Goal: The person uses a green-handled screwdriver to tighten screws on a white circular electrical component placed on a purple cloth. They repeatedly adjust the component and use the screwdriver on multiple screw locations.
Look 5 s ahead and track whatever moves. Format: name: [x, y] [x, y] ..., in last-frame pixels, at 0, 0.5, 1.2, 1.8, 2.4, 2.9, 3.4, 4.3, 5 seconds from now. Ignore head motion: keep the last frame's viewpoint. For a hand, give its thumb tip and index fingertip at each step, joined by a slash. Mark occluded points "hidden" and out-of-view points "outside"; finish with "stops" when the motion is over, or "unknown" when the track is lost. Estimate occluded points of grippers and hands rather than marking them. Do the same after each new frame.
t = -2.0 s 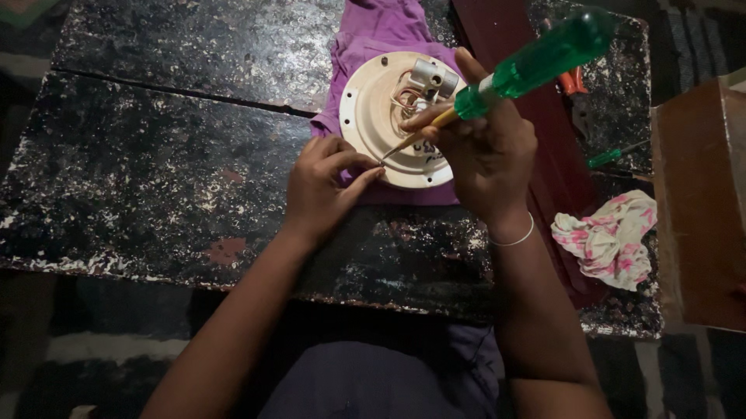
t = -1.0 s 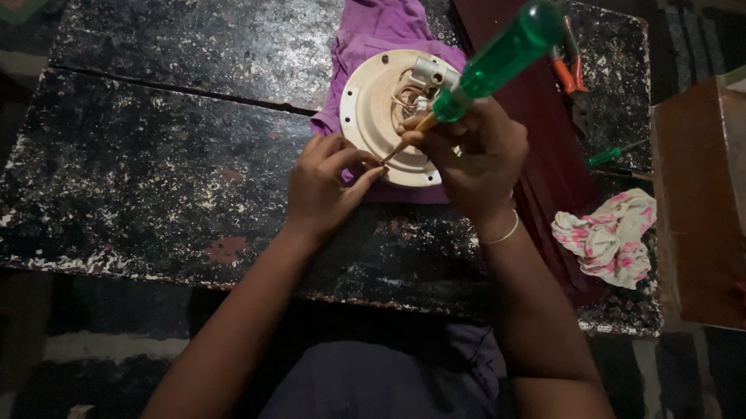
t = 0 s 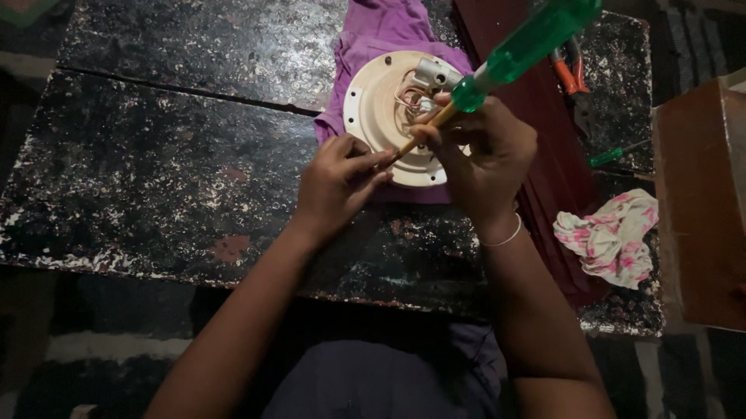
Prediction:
large green-handled screwdriver: [484, 81] [487, 86] [482, 85] [465, 82] [453, 80] [454, 87] [441, 68] [484, 82] [483, 80]
left hand: [388, 177]/[392, 159] [384, 170]/[383, 162] [387, 171]/[383, 160] [386, 169]/[384, 160] [384, 171]/[385, 158] [382, 165]/[380, 128] [426, 112]/[422, 68] [434, 131]/[441, 108] [417, 140]/[426, 126]
right hand: [422, 125]/[437, 97] [420, 124]/[436, 97] [418, 125]/[438, 95] [413, 127]/[425, 105] [409, 132]/[418, 94] [396, 141]/[411, 117] [404, 136]/[416, 116] [430, 120]/[448, 72] [425, 122]/[446, 81]

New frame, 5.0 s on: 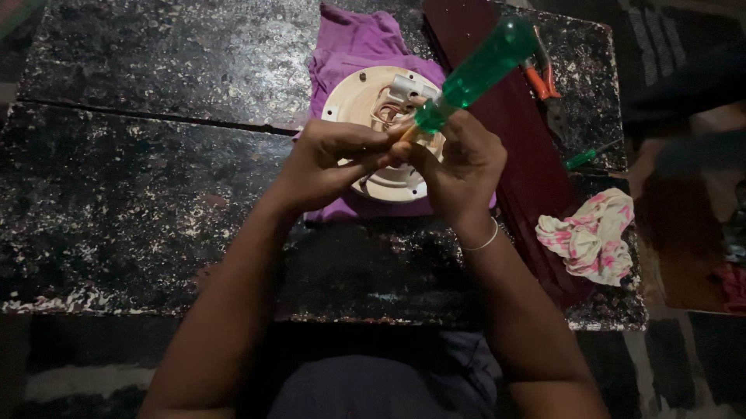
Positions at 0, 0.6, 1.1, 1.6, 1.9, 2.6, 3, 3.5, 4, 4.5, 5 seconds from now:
large green-handled screwdriver: [450, 100] [450, 112] [448, 103] [450, 106] [446, 97] [447, 115] [448, 114] [447, 126] [450, 120] [447, 122] [418, 105]
left hand: [391, 160]/[399, 145] [392, 163]/[399, 148] [394, 161]/[397, 153] [394, 169]/[396, 160] [394, 159]/[398, 154] [397, 163]/[400, 148] [400, 161]/[402, 144] [395, 168]/[402, 148] [397, 162]/[401, 150] [389, 167]/[402, 158] [390, 177]/[402, 170]
right hand: [397, 144]/[414, 104] [387, 154]/[401, 116] [394, 148]/[400, 113] [386, 150]/[393, 124] [401, 141]/[399, 113] [392, 149]/[397, 121] [394, 145]/[402, 120] [391, 155]/[412, 114] [412, 138]/[429, 114] [402, 137]/[411, 109] [394, 130]/[408, 97]

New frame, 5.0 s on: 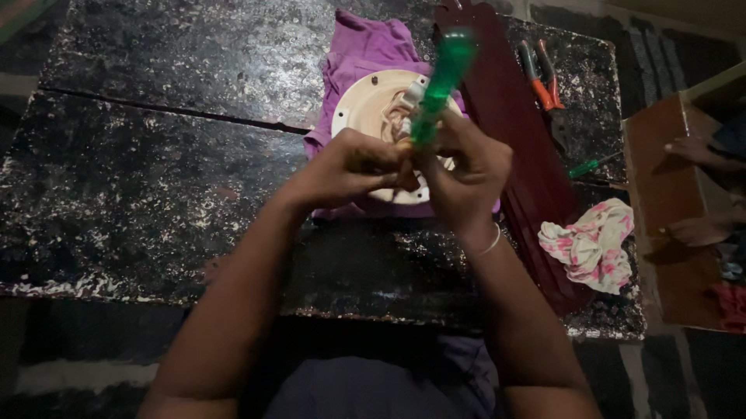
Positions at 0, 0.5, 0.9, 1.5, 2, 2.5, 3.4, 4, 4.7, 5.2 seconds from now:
large green-handled screwdriver: [431, 109] [487, 111] [477, 117] [465, 153] [435, 151] [464, 175] [450, 138] [461, 131] [421, 133] [429, 160]
left hand: [400, 178]/[412, 171] [316, 81]/[324, 77] [349, 101]/[350, 80] [347, 103]/[350, 82] [351, 107]/[349, 80] [347, 103]/[335, 66] [350, 107]/[348, 85] [351, 110]/[350, 89] [353, 106]/[352, 85] [354, 108]/[311, 60]
right hand: [408, 131]/[424, 100] [449, 126]/[466, 95] [443, 134]/[455, 97] [414, 153]/[433, 106] [455, 157]/[412, 160] [468, 186]/[434, 172] [433, 145]/[428, 125] [540, 113]/[461, 135] [457, 121]/[411, 117] [456, 172]/[435, 147]

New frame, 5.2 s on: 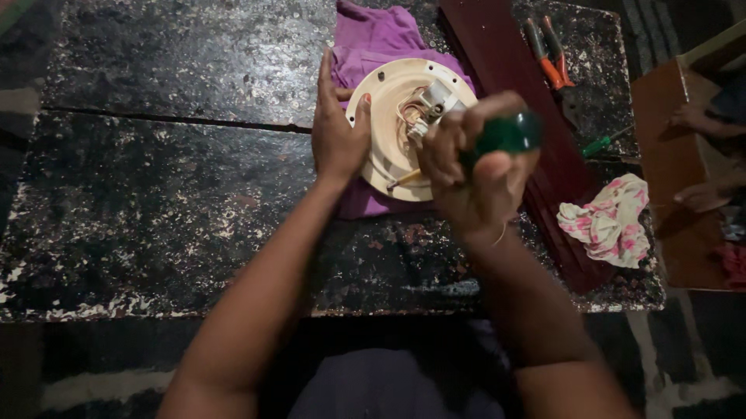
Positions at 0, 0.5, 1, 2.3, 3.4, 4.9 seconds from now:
large green-handled screwdriver: [469, 151] [502, 185] [474, 194] [623, 84] [613, 82] [580, 46]
left hand: [365, 100]/[320, 53] [367, 97]/[315, 47] [365, 96]/[359, 71] [357, 96]/[358, 79] stops
right hand: [500, 162]/[472, 138] [552, 202]/[525, 164] [485, 206]/[484, 172] [651, 58]/[684, 34] [648, 56]/[682, 25] [557, 49]/[590, 4]

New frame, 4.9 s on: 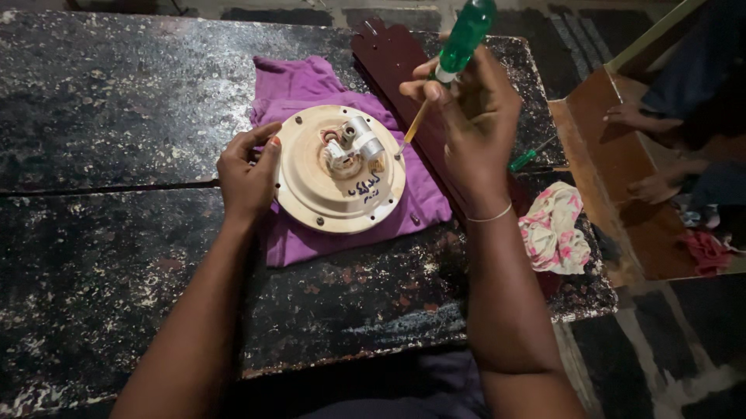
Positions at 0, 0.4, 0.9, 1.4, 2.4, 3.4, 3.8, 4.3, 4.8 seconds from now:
large green-handled screwdriver: [445, 72] [479, 68] [455, 72] [480, 70] [476, 70] [466, 70] [452, 75] [465, 70] [461, 70]
left hand: [275, 141]/[276, 127] [276, 140]/[276, 124] [270, 141]/[274, 131] [266, 138]/[275, 131] [273, 139]/[277, 129] [272, 138]/[276, 128] [245, 128]/[276, 129] [246, 128]/[278, 133] [272, 138]/[277, 128]
right hand: [426, 77]/[443, 34] [456, 62]/[495, 31] [442, 77]/[448, 50] [462, 61]/[475, 58] [456, 62]/[461, 61] [442, 66]/[449, 62] [435, 76]/[430, 69] [446, 65]/[447, 60] [440, 74]/[442, 60]

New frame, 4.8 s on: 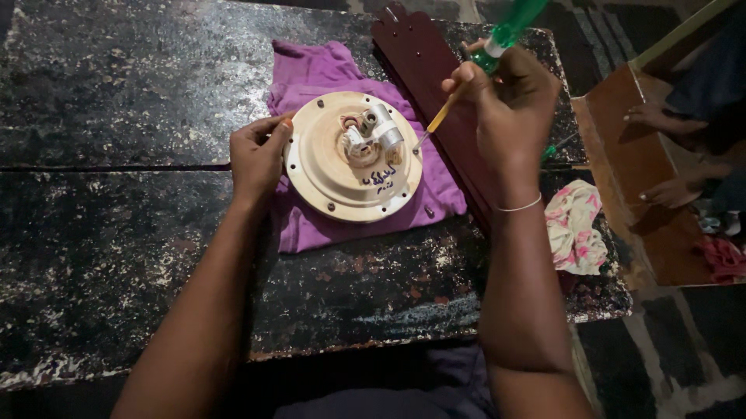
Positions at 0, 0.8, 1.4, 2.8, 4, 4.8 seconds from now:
large green-handled screwdriver: [487, 56] [523, 50] [538, 59] [472, 92] [456, 102] [453, 112]
left hand: [288, 122]/[294, 113] [289, 126]/[293, 118] [283, 139]/[278, 139] [296, 125]/[296, 108] stops
right hand: [465, 59]/[468, 45] [503, 46]/[507, 41] [523, 47]/[549, 25] [460, 106]/[454, 87] [445, 115]/[444, 104] [429, 138]/[442, 116]

